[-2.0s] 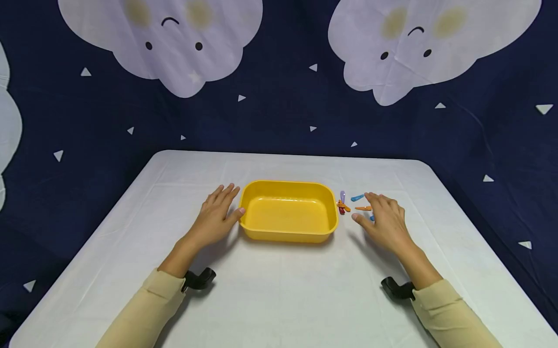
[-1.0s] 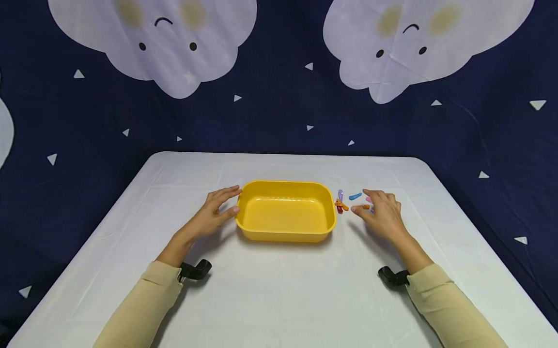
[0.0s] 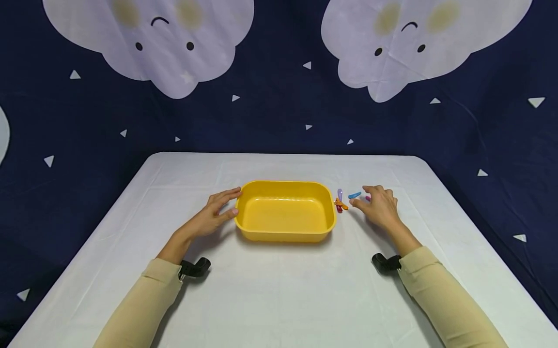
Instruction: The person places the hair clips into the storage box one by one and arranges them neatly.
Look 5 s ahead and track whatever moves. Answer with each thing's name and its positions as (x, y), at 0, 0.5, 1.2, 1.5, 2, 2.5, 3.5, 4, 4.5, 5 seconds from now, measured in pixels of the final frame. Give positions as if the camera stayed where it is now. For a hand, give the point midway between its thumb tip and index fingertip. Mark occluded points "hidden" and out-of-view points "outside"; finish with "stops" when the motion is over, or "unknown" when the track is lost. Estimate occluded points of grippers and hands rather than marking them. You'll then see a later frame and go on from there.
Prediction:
blue hair clip: (354, 195) (354, 195) (355, 195) (355, 195) (353, 195) (353, 196) (352, 193) (345, 190) (328, 188) (307, 193)
right hand: (359, 194) (358, 194) (358, 195) (357, 196) (355, 196) (356, 196) (355, 193) (347, 190) (329, 188) (307, 194)

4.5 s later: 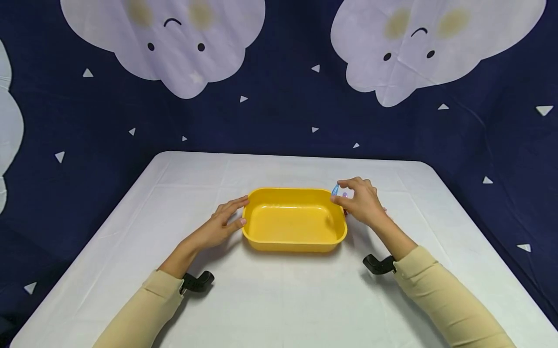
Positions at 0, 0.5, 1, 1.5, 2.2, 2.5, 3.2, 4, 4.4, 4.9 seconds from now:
blue hair clip: (335, 190) (314, 195) (295, 200) (283, 205) (268, 210) (263, 213) (258, 217) (255, 222) stops
right hand: (335, 191) (313, 196) (295, 202) (283, 205) (267, 210) (262, 212) (257, 217) (253, 223) stops

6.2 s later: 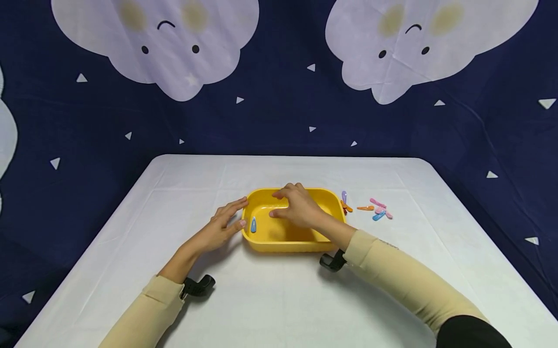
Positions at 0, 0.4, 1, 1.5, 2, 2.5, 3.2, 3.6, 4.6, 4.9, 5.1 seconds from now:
right hand: (272, 205) (282, 199) (305, 193) (333, 190) (362, 192) (377, 195) (384, 205) (384, 208) (383, 215) stops

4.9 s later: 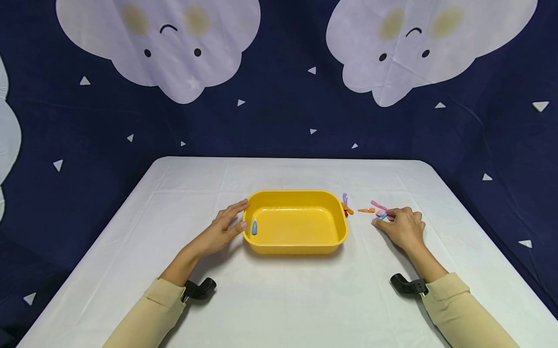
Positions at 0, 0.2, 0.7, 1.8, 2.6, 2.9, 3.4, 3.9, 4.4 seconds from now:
blue hair clip: (382, 217) (382, 217) (381, 216) (373, 208) (351, 201) (340, 202) (318, 202) (301, 206) (287, 209)
right hand: (383, 218) (382, 218) (382, 217) (373, 207) (350, 201) (340, 200) (319, 201) (301, 206) (287, 208)

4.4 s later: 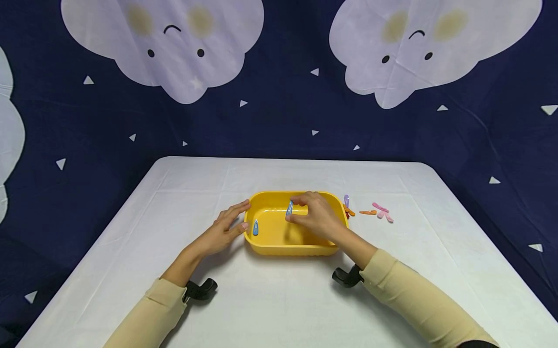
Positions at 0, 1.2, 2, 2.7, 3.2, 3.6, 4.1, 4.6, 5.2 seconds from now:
blue hair clip: (289, 210) (271, 217) (265, 221) (263, 225) stops
right hand: (289, 209) (270, 215) (264, 220) (262, 225) (261, 227) (261, 228) (261, 228) (261, 228) (262, 221)

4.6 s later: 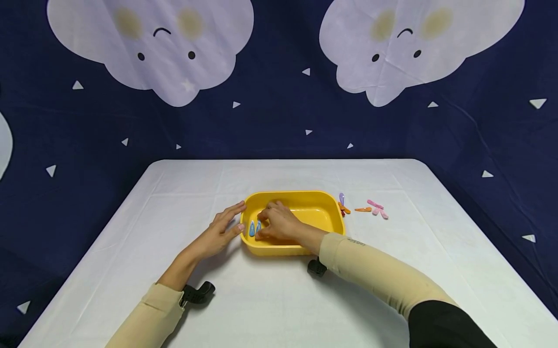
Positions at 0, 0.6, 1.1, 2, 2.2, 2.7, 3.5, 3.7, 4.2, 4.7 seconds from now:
right hand: (256, 229) (258, 221) (264, 211) (298, 195) (307, 193) (329, 191) (354, 197) (358, 199) (361, 203) (365, 208)

